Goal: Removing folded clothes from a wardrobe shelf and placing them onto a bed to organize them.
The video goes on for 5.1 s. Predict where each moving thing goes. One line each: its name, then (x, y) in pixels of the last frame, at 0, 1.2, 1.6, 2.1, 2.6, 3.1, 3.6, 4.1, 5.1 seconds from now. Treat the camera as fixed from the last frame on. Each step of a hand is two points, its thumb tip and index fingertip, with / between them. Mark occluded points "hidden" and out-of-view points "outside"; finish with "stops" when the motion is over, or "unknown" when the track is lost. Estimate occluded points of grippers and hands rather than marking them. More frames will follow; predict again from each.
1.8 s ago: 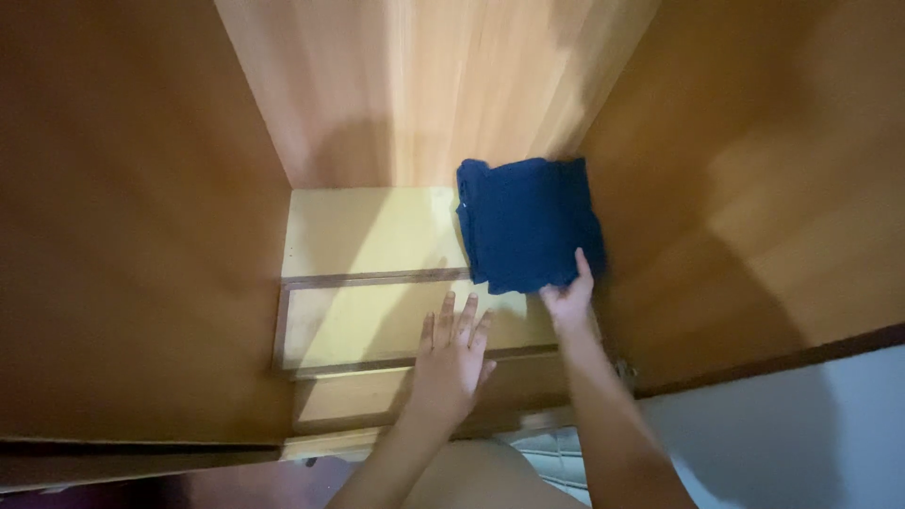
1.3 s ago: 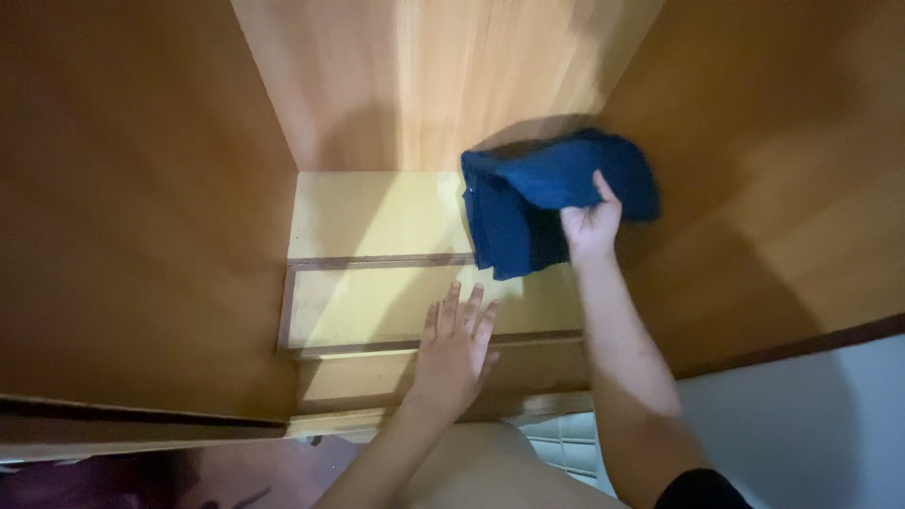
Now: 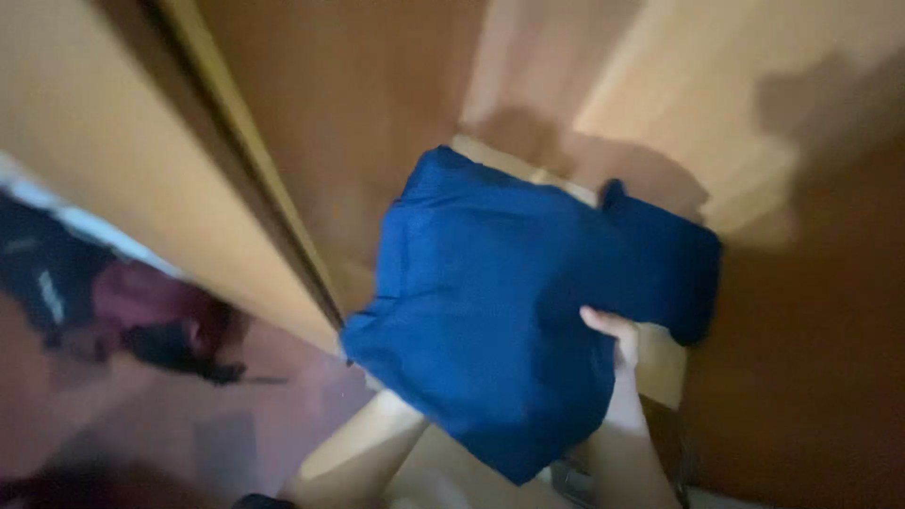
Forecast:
folded dark blue garment: (484, 311) outside outside outside outside outside outside outside outside
left hand: (498, 288)/(527, 286) outside outside outside outside outside outside outside outside
right hand: (595, 311)/(565, 301) (71, 402)/(66, 396) outside outside outside outside outside outside outside

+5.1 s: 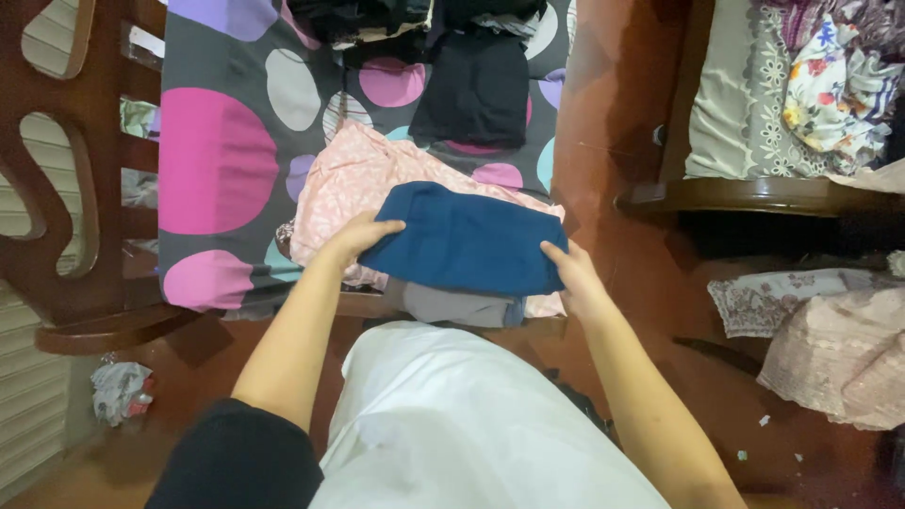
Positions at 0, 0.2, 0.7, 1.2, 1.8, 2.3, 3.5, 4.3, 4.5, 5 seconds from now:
folded dark blue garment: (467, 240) (467, 255) (468, 264) (468, 244) stops
left hand: (401, 225)/(401, 227) (408, 259)/(405, 254) (401, 276)/(391, 269) (407, 286)/(389, 255) (387, 382)/(337, 361) outside outside outside outside outside
right hand: (545, 242)/(538, 237) (530, 269)/(528, 266) (527, 291)/(530, 288) (525, 280)/(540, 253) (398, 379)/(376, 360) outside outside outside outside outside

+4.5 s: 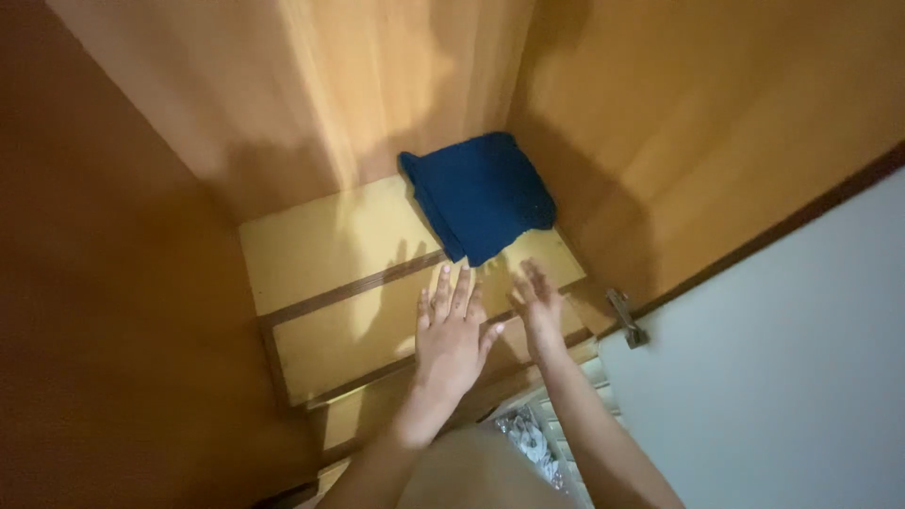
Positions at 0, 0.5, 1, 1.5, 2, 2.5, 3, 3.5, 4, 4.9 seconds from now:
folded dark blue garment: (479, 195) (479, 195) (485, 130) (507, 95) (462, 238) outside outside outside outside outside
left hand: (500, 324)/(475, 279) (501, 303)/(478, 261) (493, 280)/(470, 243) (479, 278)/(449, 240) (394, 319)/(369, 309) outside outside outside outside outside
right hand: (523, 279)/(531, 259) (525, 198)/(532, 214) (538, 118)/(497, 131) (515, 99)/(511, 88) (487, 197)/(462, 191) (344, 457)/(335, 474) outside outside outside outside

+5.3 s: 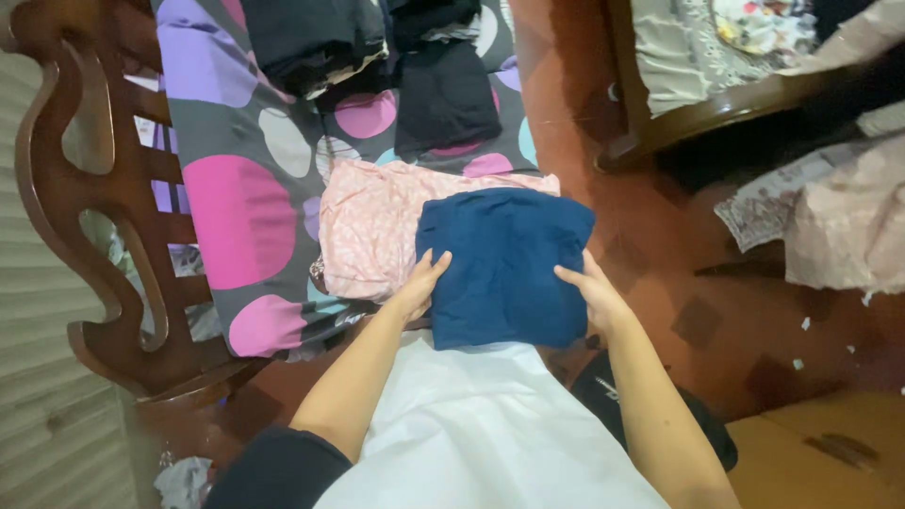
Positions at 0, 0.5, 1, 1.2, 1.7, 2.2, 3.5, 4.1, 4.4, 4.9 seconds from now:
folded dark blue garment: (506, 269) (493, 254) (490, 251) (478, 244) stops
left hand: (449, 253)/(435, 251) (450, 265)/(425, 270) (458, 281)/(421, 285) (456, 279)/(420, 261) (461, 288)/(419, 260) (362, 431)/(291, 464) outside outside outside outside
right hand: (556, 269)/(562, 242) (542, 237)/(542, 230) (537, 249)/(552, 233) (536, 244)/(532, 204) (484, 274)/(465, 260) (374, 426)/(315, 428) outside outside outside outside

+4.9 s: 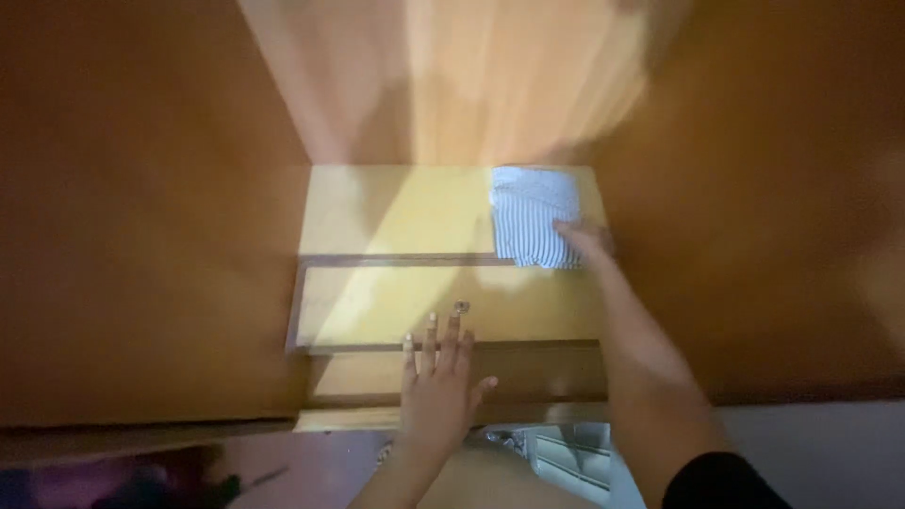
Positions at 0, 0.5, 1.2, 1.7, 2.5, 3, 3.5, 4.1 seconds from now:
folded striped garment: (537, 216) (527, 206) outside outside outside outside outside outside
left hand: (494, 382)/(465, 328) (458, 387)/(423, 346) outside/(253, 484) outside outside outside outside outside
right hand: (554, 225)/(582, 228) (549, 210)/(560, 212) (368, 445)/(388, 387) outside outside outside outside outside

